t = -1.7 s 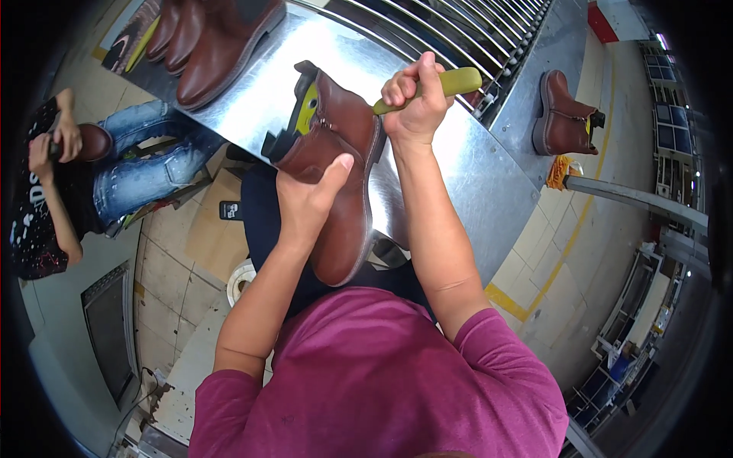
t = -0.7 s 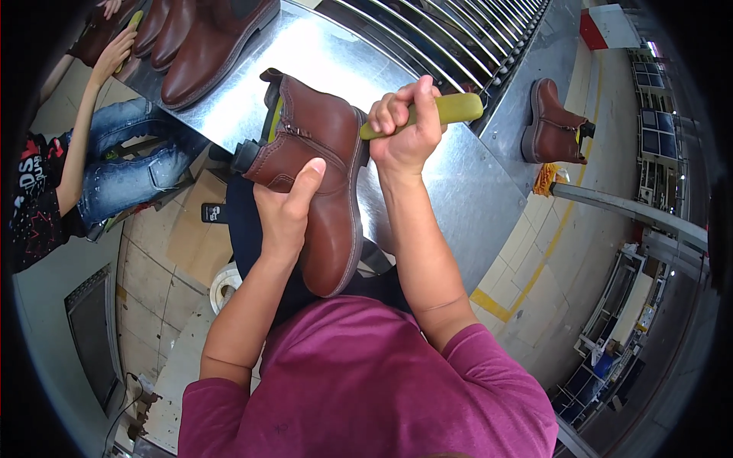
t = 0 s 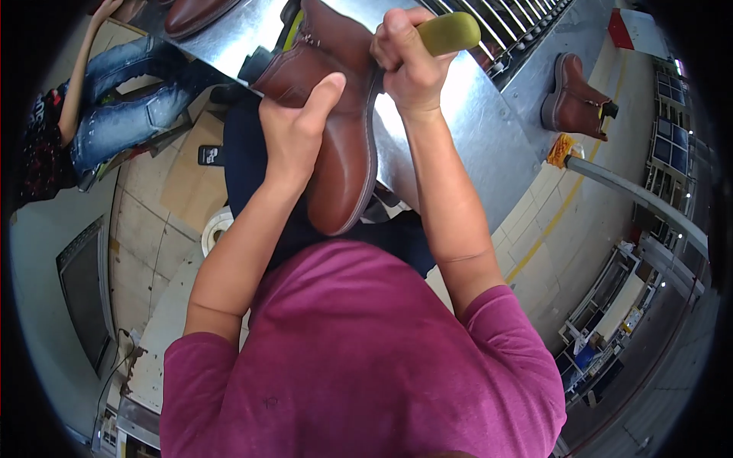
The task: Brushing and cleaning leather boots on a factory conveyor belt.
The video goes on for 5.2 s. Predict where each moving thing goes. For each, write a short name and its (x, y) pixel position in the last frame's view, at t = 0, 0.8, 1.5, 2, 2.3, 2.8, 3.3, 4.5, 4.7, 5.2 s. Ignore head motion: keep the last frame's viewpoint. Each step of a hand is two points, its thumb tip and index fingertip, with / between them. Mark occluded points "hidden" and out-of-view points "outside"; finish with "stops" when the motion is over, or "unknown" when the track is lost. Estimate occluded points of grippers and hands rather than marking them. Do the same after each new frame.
brown leather ankle boot: (332, 114) (367, 96) (342, 85) (366, 80) (359, 74) (363, 74) (369, 82) (372, 86) (374, 90) (389, 95)
olive green stick tool: (433, 38) (465, 170) (482, 175) (478, 165) (484, 155) (497, 118) (497, 147) (493, 171) (485, 186) (479, 228)
left hand: (336, 83)/(330, 77) (422, 70)/(386, 39) (365, 58)/(351, 39) (435, 90)/(405, 47) (425, 100)/(396, 60) (437, 109)/(407, 68) (435, 107)/(408, 65) (442, 115)/(410, 72) (430, 104)/(408, 65) (356, 56)/(351, 16)
right hand: (392, 23)/(390, 41) (483, 137)/(471, 126) (507, 139)/(488, 131) (490, 135)/(476, 133) (484, 126)/(471, 127) (484, 102)/(472, 103) (485, 122)/(475, 127) (497, 143)/(488, 147) (493, 158)/(481, 162) (500, 205)/(487, 203)

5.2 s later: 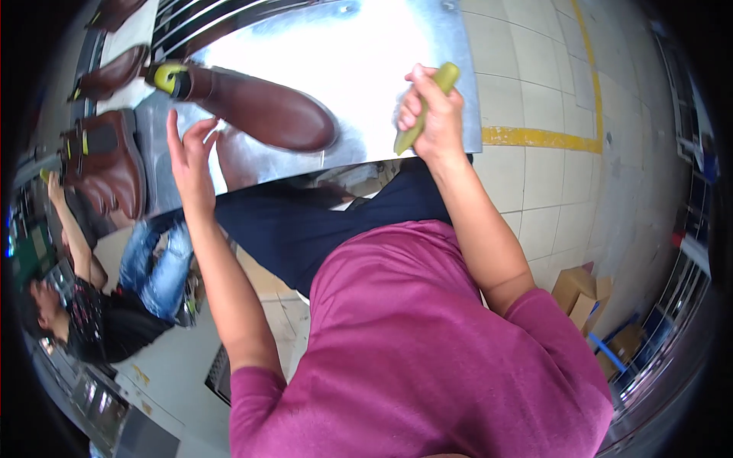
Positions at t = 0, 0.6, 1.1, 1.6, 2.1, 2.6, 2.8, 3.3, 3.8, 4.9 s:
brown leather ankle boot: (250, 105) (269, 112) (298, 89) (314, 80) (316, 67) outside outside outside stops
olive green stick tool: (426, 109) (421, 85) (414, 54) (364, 50) (383, 58) stops
brown leather ankle boot: (111, 76) (111, 76) (111, 76) (111, 76) (111, 76) (111, 76) (111, 76) (111, 76) (108, 87) (200, 113)
left hand: (188, 129)/(170, 111) (228, 154)/(193, 144) (337, 160)/(294, 127) (356, 155)/(288, 99) (296, 116)/(291, 92) (207, 133)/(206, 123) (209, 140)/(208, 129) (202, 138)/(205, 130) (125, 73)/(108, 97) (213, 108)/(175, 108)
right hand: (420, 67)/(412, 78) (413, 46)/(411, 55) (398, 21)/(398, 24) (353, 56)/(372, 34) (333, 135)/(360, 69) outside outside (292, 8)/outside (266, 90)/(265, 56) (272, 61)/(267, 49)

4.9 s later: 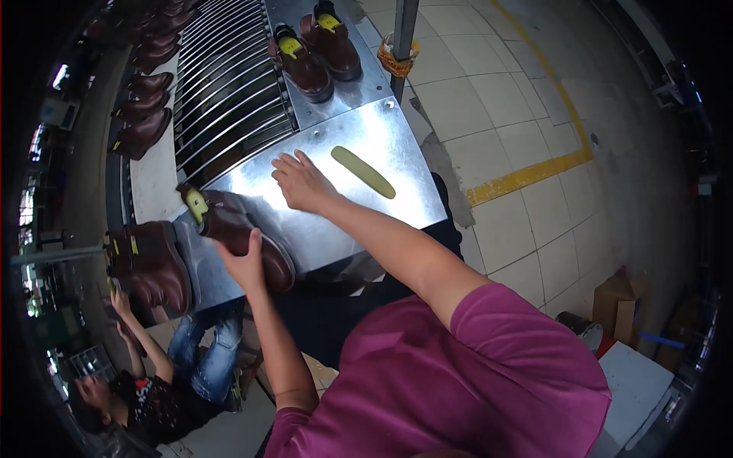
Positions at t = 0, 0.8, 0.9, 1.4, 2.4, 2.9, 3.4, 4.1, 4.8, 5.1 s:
left hand: (245, 229)/(214, 229) (248, 242)/(215, 234) (249, 243)/(215, 233) (252, 237)/(216, 227) (257, 242)/(220, 233) (254, 238)/(219, 228) (256, 243)/(220, 232) (250, 241)/(216, 231) (242, 236)/(215, 232) (252, 234)/(221, 229)
right hand: (281, 186)/(275, 176) (283, 194)/(278, 184) (284, 193)/(279, 184) (287, 182)/(283, 178) (278, 188)/(259, 163) unknown

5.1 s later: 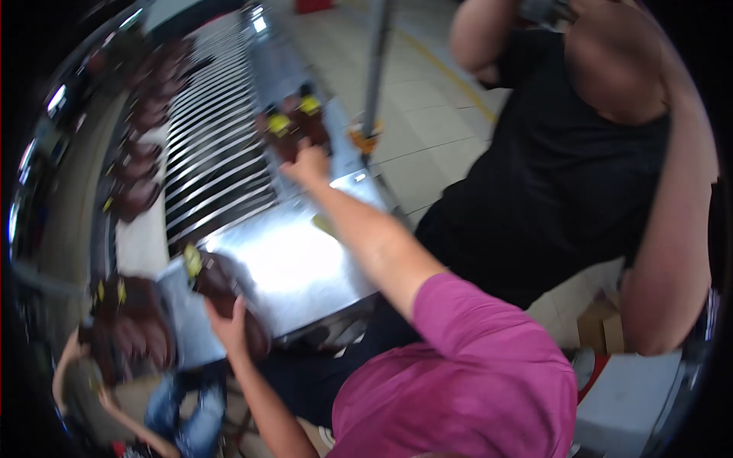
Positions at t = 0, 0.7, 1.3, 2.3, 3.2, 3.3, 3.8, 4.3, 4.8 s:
brown leather ankle boot: (281, 135) (260, 124) (259, 114) (261, 174) stops
olive green stick tool: (325, 226) (325, 226) (325, 226) (315, 236) (292, 248) (299, 250) (307, 241) stops
brown leather ankle boot: (225, 295) (220, 301) (222, 301) (234, 290) (222, 323) (214, 320) (231, 319) (238, 322) (260, 370)
left hand: (238, 301)/(207, 296) (236, 306)/(206, 297) (237, 306)/(206, 296) (251, 291)/(211, 280) (237, 308)/(209, 299) (218, 309)/(197, 306) (214, 318)/(222, 306) (222, 326)/(229, 312) (279, 386)/(247, 372)
right hand: (283, 170)/(304, 148) (258, 154)/(278, 129) (257, 144)/(277, 120) (329, 225)/(326, 208) (305, 247)/(304, 234) (300, 253)/(298, 234) (320, 237)/(319, 216) (322, 233)/(320, 213) (328, 230)/(327, 212)

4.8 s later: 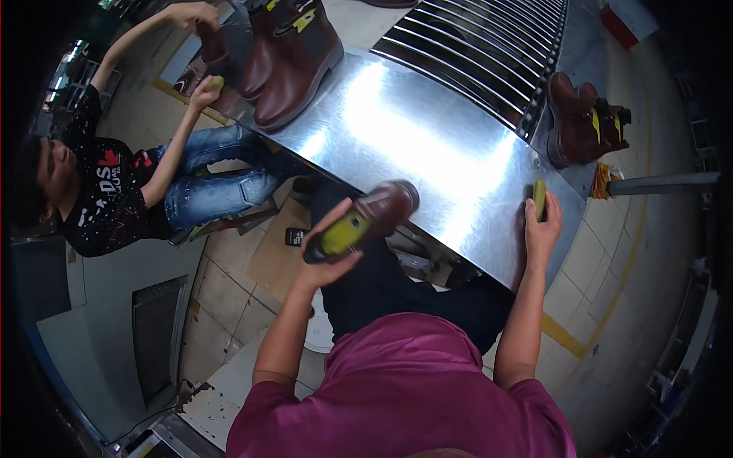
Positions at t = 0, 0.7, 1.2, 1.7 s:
olive green stick tool: (538, 200) (453, 181) (443, 159) (421, 157)
brown leather ankle boot: (364, 223) (357, 225) (367, 232) (379, 243)
left hand: (362, 254)/(350, 211) (355, 258)/(350, 206) (360, 255)/(353, 208) (365, 246)/(379, 220)
right hand: (530, 202)/(543, 191) (445, 157)/(433, 150) (432, 127)/(419, 128) (397, 146)/(396, 143)

